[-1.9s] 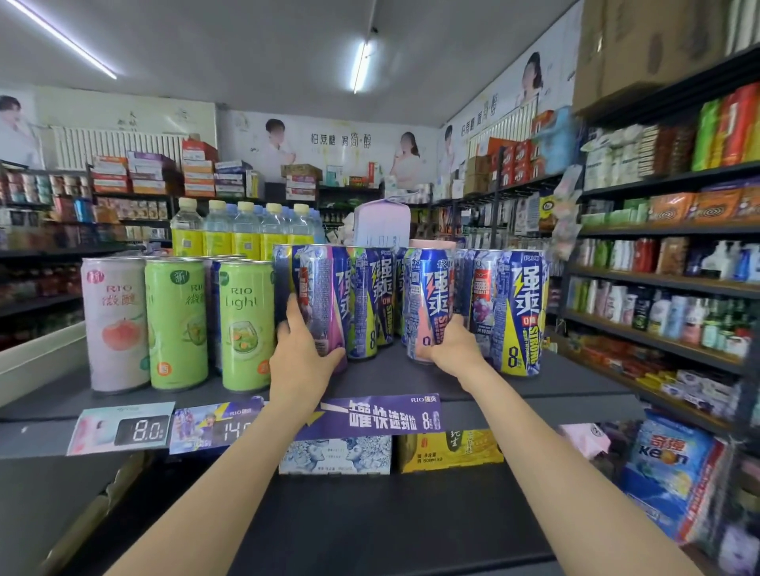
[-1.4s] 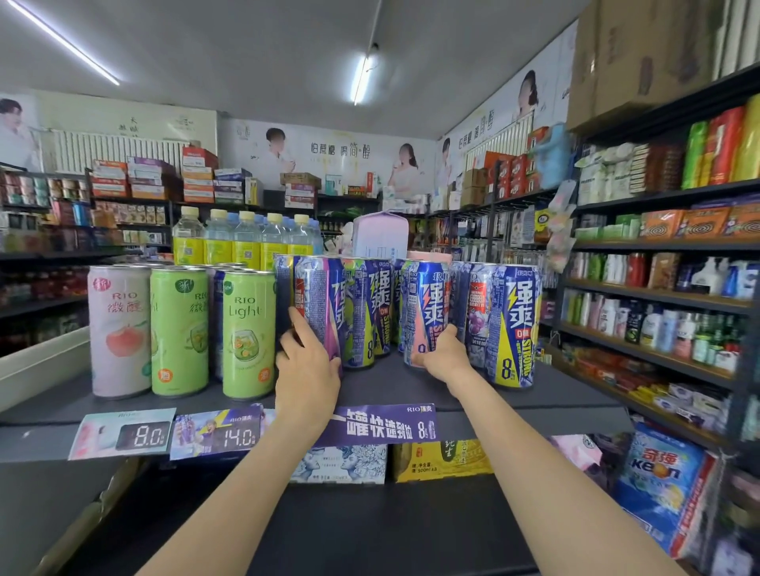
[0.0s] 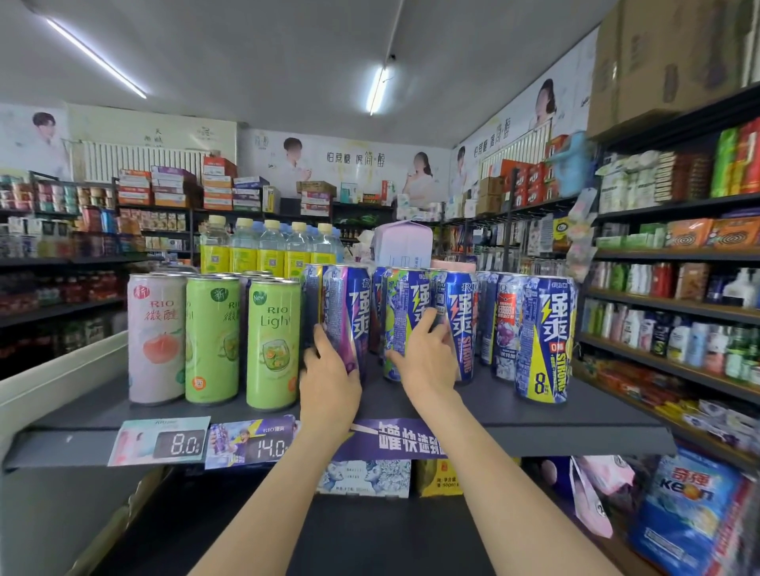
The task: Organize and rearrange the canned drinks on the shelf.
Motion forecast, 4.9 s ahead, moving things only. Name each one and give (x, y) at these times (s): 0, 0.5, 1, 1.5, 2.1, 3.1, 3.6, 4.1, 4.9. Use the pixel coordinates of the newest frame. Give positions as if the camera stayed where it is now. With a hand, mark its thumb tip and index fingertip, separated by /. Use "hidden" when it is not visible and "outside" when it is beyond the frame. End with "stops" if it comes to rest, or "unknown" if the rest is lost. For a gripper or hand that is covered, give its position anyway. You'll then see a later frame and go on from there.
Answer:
blue can with purple stripe: (347, 321) (356, 325) (368, 319) (365, 314) (365, 313) (365, 313) hidden hidden hidden
blue can with dark gold stripe: (312, 306) (312, 306) (312, 306) (312, 306) (312, 306) (326, 310) (364, 320) stops
left hand: (352, 365)/(313, 320) (359, 365)/(323, 317) (375, 357)/(339, 300) (365, 333)/(365, 301) (367, 348)/(356, 281) (345, 324)/(331, 265) (375, 336)/(345, 267) (369, 364)/(341, 287) (408, 354)/(377, 291)
right hand: (388, 346)/(433, 307) (417, 329)/(429, 305) (418, 354)/(433, 290) (413, 378)/(416, 305) (412, 384)/(414, 308) (412, 366)/(409, 303) (411, 368)/(420, 296) (409, 369)/(423, 294) (430, 363)/(461, 333)

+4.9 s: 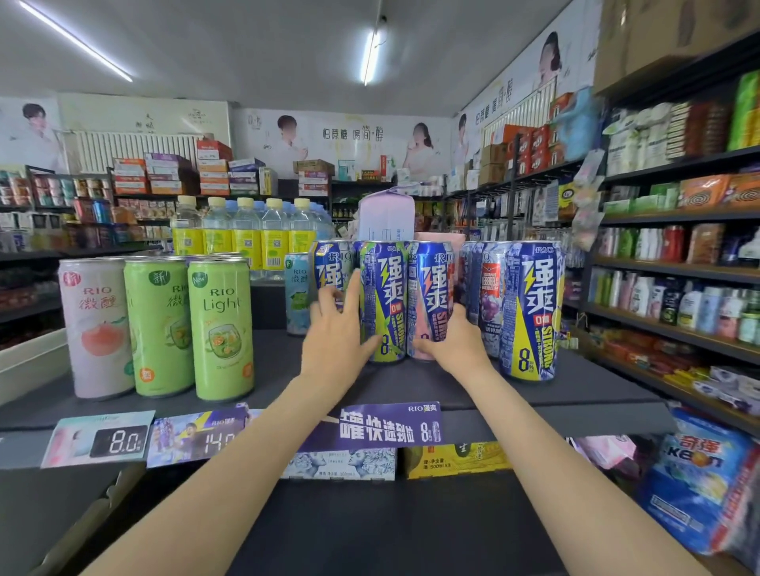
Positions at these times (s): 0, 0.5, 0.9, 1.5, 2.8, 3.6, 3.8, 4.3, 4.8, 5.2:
blue can with yellow stripe: (531, 311) (531, 311) (531, 311) (531, 311) (393, 312) (424, 309) (416, 310) (415, 308) (416, 309) (393, 311)
left hand: (383, 333)/(347, 266) (398, 351)/(352, 281) (358, 338)/(330, 290) (341, 340)/(308, 275) (325, 334)/(300, 291) (362, 303)/(314, 245) (359, 302)/(320, 252) (355, 303)/(315, 253) (351, 329)/(304, 277) (333, 322)/(315, 283)
right hand: (409, 341)/(444, 308) (412, 342)/(442, 315) (434, 325)/(438, 288) (389, 331)/(385, 263) (367, 353)/(412, 313) (395, 346)/(444, 315) (386, 345)/(435, 308) (385, 343)/(436, 304) (386, 344)/(441, 298) (365, 353)/(407, 315)

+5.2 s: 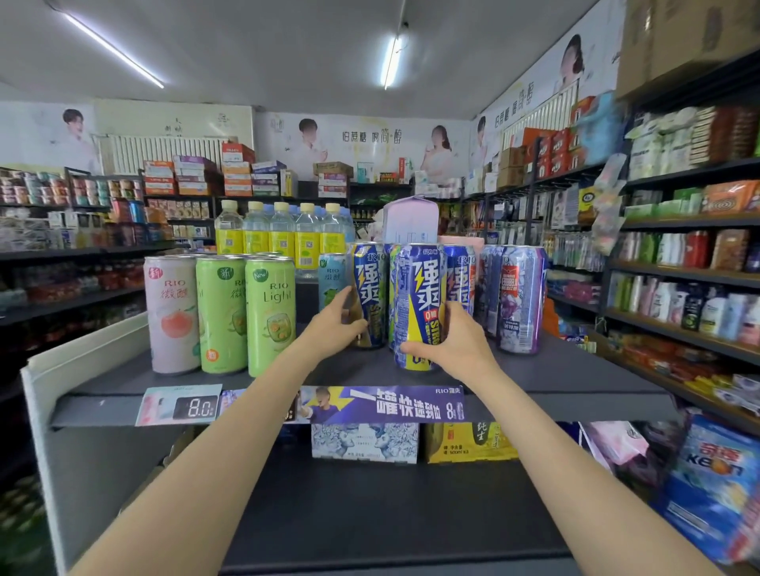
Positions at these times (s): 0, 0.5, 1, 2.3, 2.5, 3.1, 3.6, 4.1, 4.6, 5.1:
blue can with dark gold stripe: (369, 296) (350, 291) (350, 291) hidden hidden hidden hidden hidden hidden hidden
blue can with pink stripe: (460, 295) (460, 295) (460, 295) (474, 302) (480, 301) (472, 298) stops
blue can with yellow stripe: (420, 308) (376, 304) (369, 302) stops
left hand: (366, 317)/(349, 281) (372, 331)/(353, 287) (366, 336)/(347, 301) (463, 309)/(436, 284) (469, 307)/(427, 274) (479, 258)/(450, 237) (478, 259)/(455, 238) (478, 261)/(447, 238) (482, 268)/(459, 240) (481, 261)/(462, 235)
right hand: (396, 345)/(432, 313) (364, 349)/(395, 315) (364, 341)/(393, 316) (536, 285)/(562, 253) (522, 287)/(535, 248) (496, 243)/(487, 224) (464, 257)/(442, 243) (461, 262)/(433, 243) (457, 250)/(424, 242) (472, 249)/(453, 248)

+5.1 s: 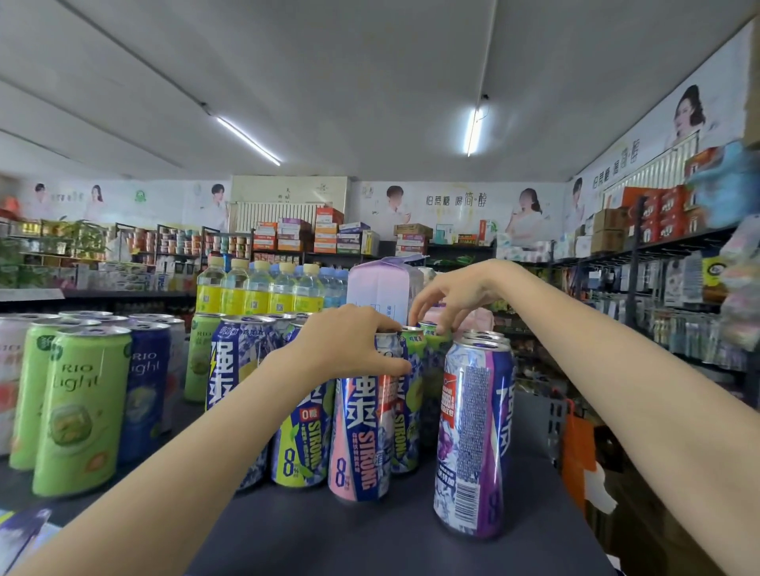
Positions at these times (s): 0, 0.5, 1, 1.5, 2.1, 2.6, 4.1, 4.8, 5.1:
blue can with pink stripe: (363, 416) (363, 415) (360, 418) (260, 425) (283, 423) (271, 422) (411, 414) stops
blue can with green stripe: (407, 400) (407, 400) (407, 400) (393, 397) (401, 399) (378, 409) hidden hidden hidden
left hand: (415, 357)/(408, 315) (415, 351)/(384, 306) (398, 352)/(378, 315) (283, 359)/(296, 316) (320, 346)/(311, 318) (289, 454)/(238, 349) (431, 481)/(377, 369) (413, 491)/(380, 386) (413, 491)/(386, 394)
right hand: (439, 332)/(410, 328) (432, 322)/(413, 316) (403, 377)/(386, 319) (374, 392)/(390, 318) (386, 402)/(405, 349) (409, 396)/(450, 316) (445, 467)/(481, 416) (435, 471)/(505, 439) (441, 472)/(495, 445)

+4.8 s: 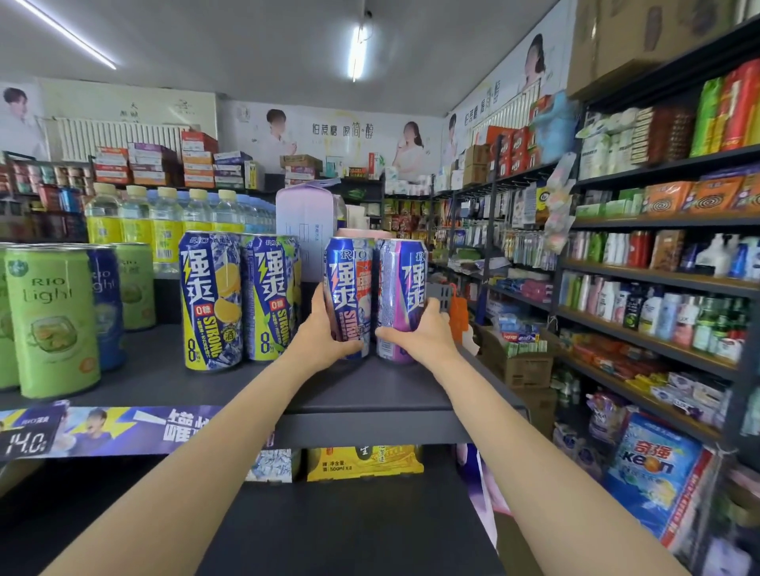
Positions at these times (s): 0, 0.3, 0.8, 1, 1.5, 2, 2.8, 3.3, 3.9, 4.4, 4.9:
blue can with green stripe: (272, 297) (272, 297) (272, 297) (272, 297) (263, 298) (346, 310) stops
blue can with yellow stripe: (211, 302) (211, 302) (211, 302) (215, 301) (214, 301) (212, 299) (184, 299) stops
blue can with purple stripe: (401, 300) (398, 300) (397, 299) (386, 294) (386, 294) (386, 294) hidden hidden hidden hidden hidden
blue can with yellow stripe: hidden hidden hidden hidden hidden (253, 291) (279, 290) (292, 293) (301, 287) stops
left hand: (362, 344)/(327, 281) (362, 345)/(331, 287) (319, 317)/(314, 289) (227, 291)/(200, 259) (222, 326)/(163, 276) (218, 326)/(159, 276) (203, 315)/(157, 232) (194, 316)/(160, 237) (192, 314)/(153, 239) (190, 313)/(156, 236) (186, 316)/(156, 238)
right hand: (375, 328)/(417, 304) (380, 327)/(411, 308) (379, 324)/(417, 298) (364, 284)/(395, 257) (239, 327)/(283, 294) (314, 341)/(375, 306) (248, 302)/(299, 276) (268, 302)/(318, 277) (280, 296)/(329, 272) (284, 294)/(329, 271) (280, 310)/(302, 290)

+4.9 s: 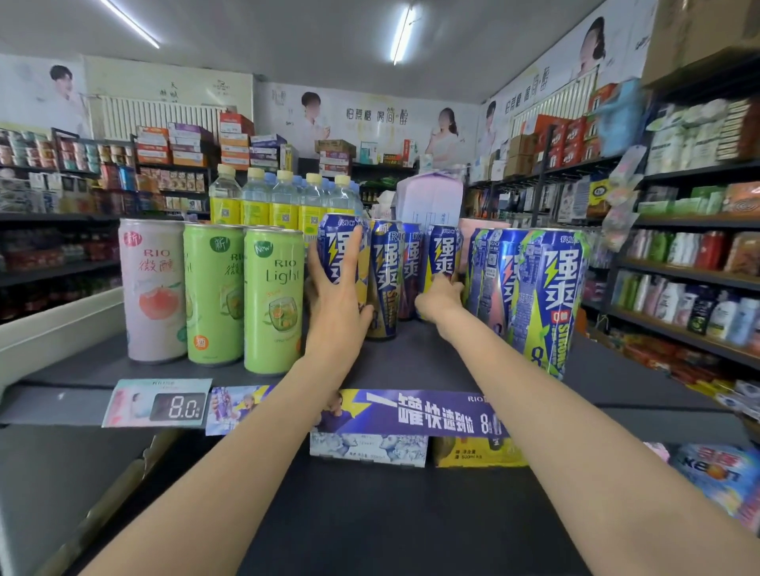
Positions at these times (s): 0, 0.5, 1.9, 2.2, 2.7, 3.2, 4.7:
blue can with dark gold stripe: (384, 279) (384, 279) (436, 281) (445, 280) (449, 281) hidden hidden
blue can with green stripe: (550, 304) (550, 304) (550, 304) (550, 304) (550, 304) (550, 308) (483, 304)
blue can with yellow stripe: (343, 280) (343, 280) (349, 283) (360, 284) (373, 285) (454, 290) (451, 286)
left hand: (363, 302)/(355, 224) (364, 300)/(356, 223) (375, 305)/(355, 222) (383, 308)/(335, 222) (390, 326)/(340, 233) (459, 334)/(424, 253) (391, 288)/(345, 252)
right hand: (424, 299)/(438, 281) (424, 316)/(437, 278) (419, 312)/(451, 283) (433, 310)/(471, 280) (433, 309)/(470, 267) (532, 316)/(578, 260) (468, 340)/(509, 277)

